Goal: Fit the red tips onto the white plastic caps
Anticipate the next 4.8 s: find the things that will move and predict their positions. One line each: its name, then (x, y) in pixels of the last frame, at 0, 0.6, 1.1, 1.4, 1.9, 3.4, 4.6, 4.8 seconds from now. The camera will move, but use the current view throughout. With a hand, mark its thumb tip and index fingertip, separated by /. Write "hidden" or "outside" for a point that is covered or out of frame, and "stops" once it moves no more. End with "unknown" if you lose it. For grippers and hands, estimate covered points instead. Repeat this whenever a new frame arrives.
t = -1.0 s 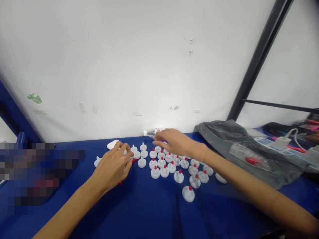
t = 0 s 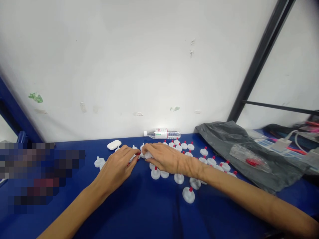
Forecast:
white plastic cap: (147, 155) (146, 152) (145, 160) (145, 153) (145, 169) (147, 175) stops
small red tip: (139, 155) (139, 158) (140, 161) (139, 153) (142, 165) (147, 169) stops
left hand: (137, 156)/(140, 154) (137, 153)/(141, 154) (139, 160)/(138, 163) (137, 153)/(137, 153) (132, 162)/(133, 166) (139, 150)/(139, 151) (138, 152)/(141, 152) (137, 158)/(139, 161)
right hand: (147, 160)/(144, 156) (148, 155)/(145, 151) (160, 164)/(148, 164) (146, 158)/(138, 152) (140, 171)/(141, 169) (150, 153)/(146, 157) unknown

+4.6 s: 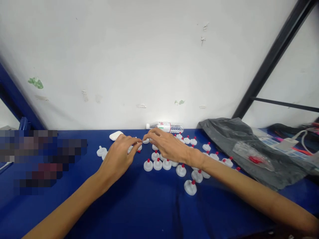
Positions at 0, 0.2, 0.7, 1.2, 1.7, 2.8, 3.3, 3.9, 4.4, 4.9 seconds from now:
white plastic cap: (146, 141) (146, 141) (146, 141) (143, 139) (146, 143) (142, 147) (151, 135) (149, 144) stops
small red tip: hidden hidden hidden hidden (141, 142) hidden (145, 133) hidden hidden hidden
left hand: (141, 143)/(143, 143) (138, 150)/(141, 152) (138, 151)/(138, 156) (137, 143)/(139, 143) (139, 143)/(142, 142) unknown

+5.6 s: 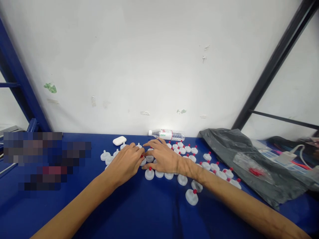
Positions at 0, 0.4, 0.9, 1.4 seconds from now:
white plastic cap: (143, 161) (148, 146) (150, 146) (150, 148)
left hand: (142, 156)/(142, 159) (143, 146)/(144, 145) (142, 149)/(148, 146) (148, 148)/(145, 143)
right hand: (143, 168)/(145, 159) (145, 152)/(144, 144) (149, 151)/(145, 142) (150, 155)/(143, 145)

